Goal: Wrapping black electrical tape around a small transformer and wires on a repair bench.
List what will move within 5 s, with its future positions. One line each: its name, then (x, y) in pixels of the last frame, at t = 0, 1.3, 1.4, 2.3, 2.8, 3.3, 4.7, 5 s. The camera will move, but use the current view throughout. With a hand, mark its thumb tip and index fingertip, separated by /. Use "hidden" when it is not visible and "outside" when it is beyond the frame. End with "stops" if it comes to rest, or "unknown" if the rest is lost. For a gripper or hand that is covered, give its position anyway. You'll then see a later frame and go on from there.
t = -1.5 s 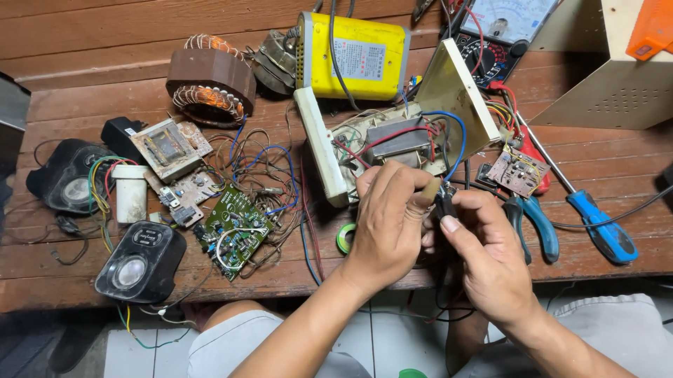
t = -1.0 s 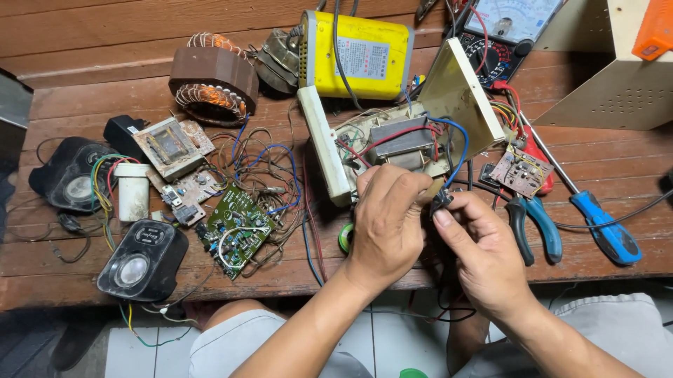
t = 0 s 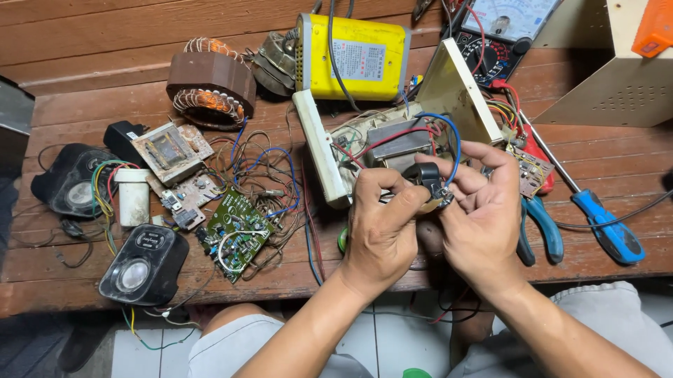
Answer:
black electrical tape roll: (423, 175) (423, 157) (422, 159) (446, 148) (434, 157) (455, 193) (485, 239) (480, 235)
blue wire with spliced connector: (443, 193) (440, 199) (440, 200) (450, 128) (452, 129) (464, 136) (455, 194) (452, 194)
left hand: (406, 198)/(429, 196) (408, 206)/(426, 211) (407, 207)/(424, 209) (429, 204)/(430, 188) (423, 196)/(425, 205) (432, 191)/(435, 196) (440, 217)/(449, 192) (458, 217)/(446, 195)
right hand: (430, 189)/(463, 155) (479, 178)/(462, 164) (461, 176)/(447, 169) (441, 169)/(474, 171) (429, 172)/(464, 179) (450, 210)/(476, 208) (479, 251)/(488, 219) (472, 246)/(485, 212)

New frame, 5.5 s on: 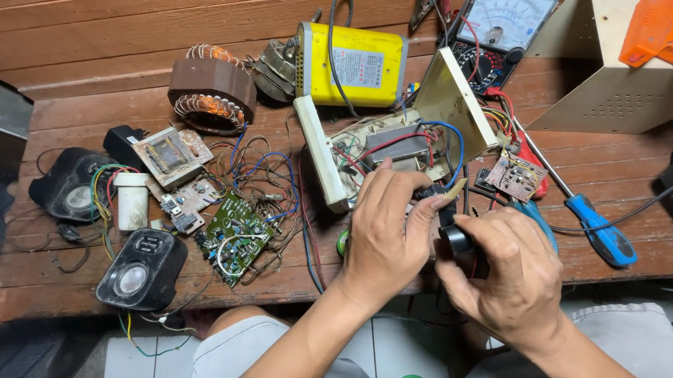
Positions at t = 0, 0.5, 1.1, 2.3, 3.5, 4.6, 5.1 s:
black electrical tape roll: (457, 244) (428, 229) hidden (404, 167) (423, 178) (438, 134) (483, 103)
left hand: (436, 196)/(431, 191) (417, 188)/(412, 192) (419, 182)/(418, 194) (411, 188)/(406, 194) (427, 213)/(416, 204) (402, 189)/(416, 195) (407, 192)/(417, 197)
right hand: (445, 244)/(463, 220) (412, 243)/(431, 212) (419, 226)/(418, 205) (430, 202)/(437, 206) (412, 205)/(399, 172) (450, 102)/(432, 98) (502, 74)/(482, 60)

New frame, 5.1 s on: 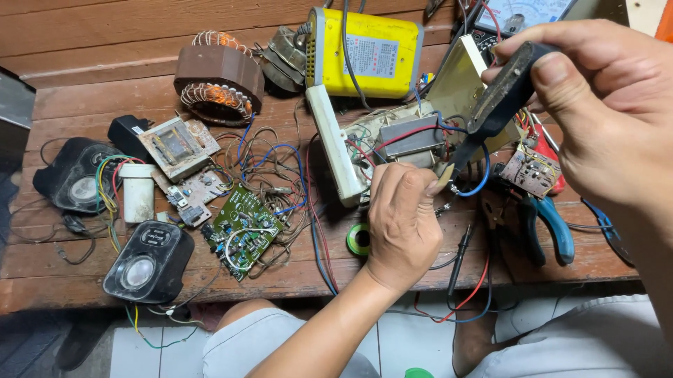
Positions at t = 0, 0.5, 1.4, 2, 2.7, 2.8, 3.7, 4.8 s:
black electrical tape roll: (509, 89) (535, 114) (449, 249) (444, 254) (438, 259) (438, 259) hidden hidden
blue wire with spliced connector: (457, 190) (458, 190) (449, 181) (449, 184) (451, 190) (450, 191) (438, 187) (435, 193)
left hand: (424, 183)/(434, 188) (427, 184)/(434, 184) (423, 172)/(416, 185) (424, 173)/(424, 181) (427, 173)/(422, 189) (428, 173)/(420, 191) (409, 177)/(417, 188) (422, 206)/(422, 203)
right hand: (534, 56)/(509, 42) (583, 97)/(548, 76) (455, 286)/(455, 261) (456, 257)/(432, 244) (447, 268)/(430, 256) (451, 277)/(439, 268) (450, 253)/(449, 240) (456, 185)/(444, 190)

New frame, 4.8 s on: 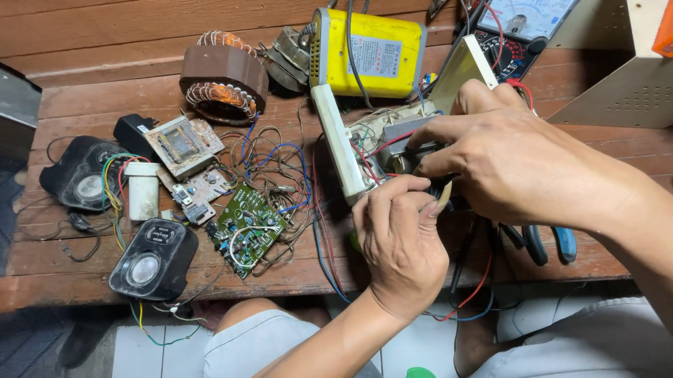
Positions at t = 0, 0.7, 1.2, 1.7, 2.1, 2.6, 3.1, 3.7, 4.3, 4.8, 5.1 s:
black electrical tape roll: hidden (447, 160) (447, 146) (447, 133) (466, 109) (496, 124) (488, 180) (465, 229) (449, 213) stops
blue wire with spliced connector: (439, 190) (442, 184) (443, 181) (443, 193) (444, 191) (444, 174) (453, 114) (458, 185) (448, 177) (459, 180) (463, 177)
left hand: (426, 203)/(426, 200) (428, 191)/(421, 179) (414, 180)/(421, 173) (420, 187)/(426, 178) (415, 193)/(428, 176) (421, 176)/(422, 170) (427, 174)/(431, 169) (437, 175)/(443, 170) (427, 172)/(439, 157) (435, 179)/(444, 167) (441, 181)/(445, 164)
right hand: (458, 183)/(447, 187) (472, 143)/(442, 144) (456, 144)/(417, 141) (522, 115)/(434, 127) (474, 105)/(452, 104) (503, 128)/(482, 124) (508, 193)/(468, 197) (445, 254)/(486, 226) (500, 201)/(517, 172) (452, 192)/(460, 185) (462, 187)/(469, 177)

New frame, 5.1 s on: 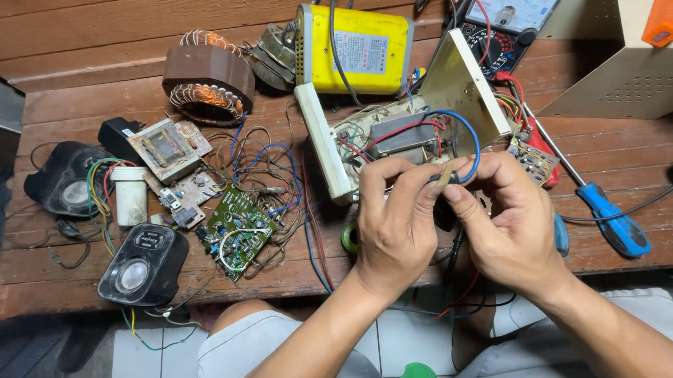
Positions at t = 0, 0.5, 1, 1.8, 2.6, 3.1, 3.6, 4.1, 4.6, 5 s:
black electrical tape roll: (445, 215) (435, 213) hidden hidden (448, 137) (435, 155) (444, 142) (444, 144) (438, 148) (448, 149)
blue wire with spliced connector: (453, 178) (444, 168) (442, 168) (437, 170) (440, 173) (438, 181) stops
left hand: (430, 184)/(435, 166) (419, 177)/(430, 166) (425, 171)/(424, 168) (415, 166)/(412, 184) (422, 166)/(411, 188) (421, 175)/(414, 195) (426, 181)/(425, 190) (418, 190)/(424, 179) (421, 194)/(427, 193) (427, 192)/(430, 185)
right hand: (453, 188)/(460, 178) (450, 179)/(446, 160) (445, 176)/(453, 166) (442, 172)/(447, 164) (455, 144)/(464, 145) (445, 162)/(503, 139) (458, 153)/(483, 156) (449, 159)/(480, 150) (445, 173)/(446, 122) (459, 159)/(458, 135)

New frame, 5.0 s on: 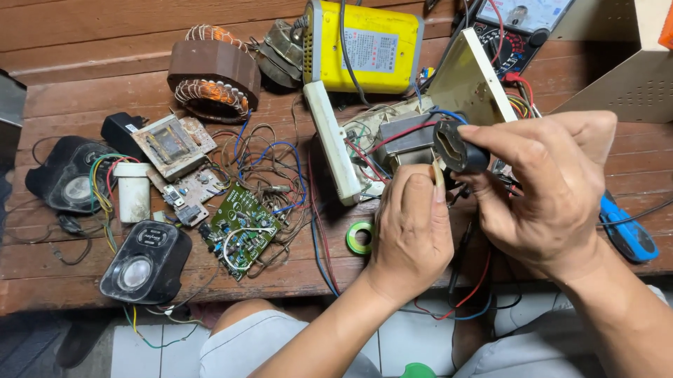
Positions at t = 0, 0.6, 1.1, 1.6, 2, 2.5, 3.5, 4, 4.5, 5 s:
black electrical tape roll: (460, 148) (458, 151) (449, 191) (444, 212) (444, 224) (450, 222) (440, 196) (445, 170) (460, 161) (449, 178)
blue wire with spliced connector: (450, 184) (450, 119) (475, 140) (472, 184) (458, 188) (457, 187) (446, 186) (446, 191) (455, 185) (464, 180)
left hand: (436, 192)/(439, 185) (433, 186)/(431, 182) (413, 200)/(429, 184) (429, 179)/(446, 181) (432, 189)/(435, 190) (435, 194)/(437, 187) (420, 183)/(416, 198) (423, 188)/(423, 194) (437, 184)/(429, 193) (424, 189)/(417, 200)
right hand: (471, 159)/(470, 134) (448, 181)/(474, 138) (470, 207)/(468, 189) (464, 234)/(461, 240) (503, 198)/(531, 214) (454, 200)/(458, 183) (447, 215)/(481, 193) (443, 200)/(468, 177) (464, 167)/(511, 150) (439, 221)/(488, 144)

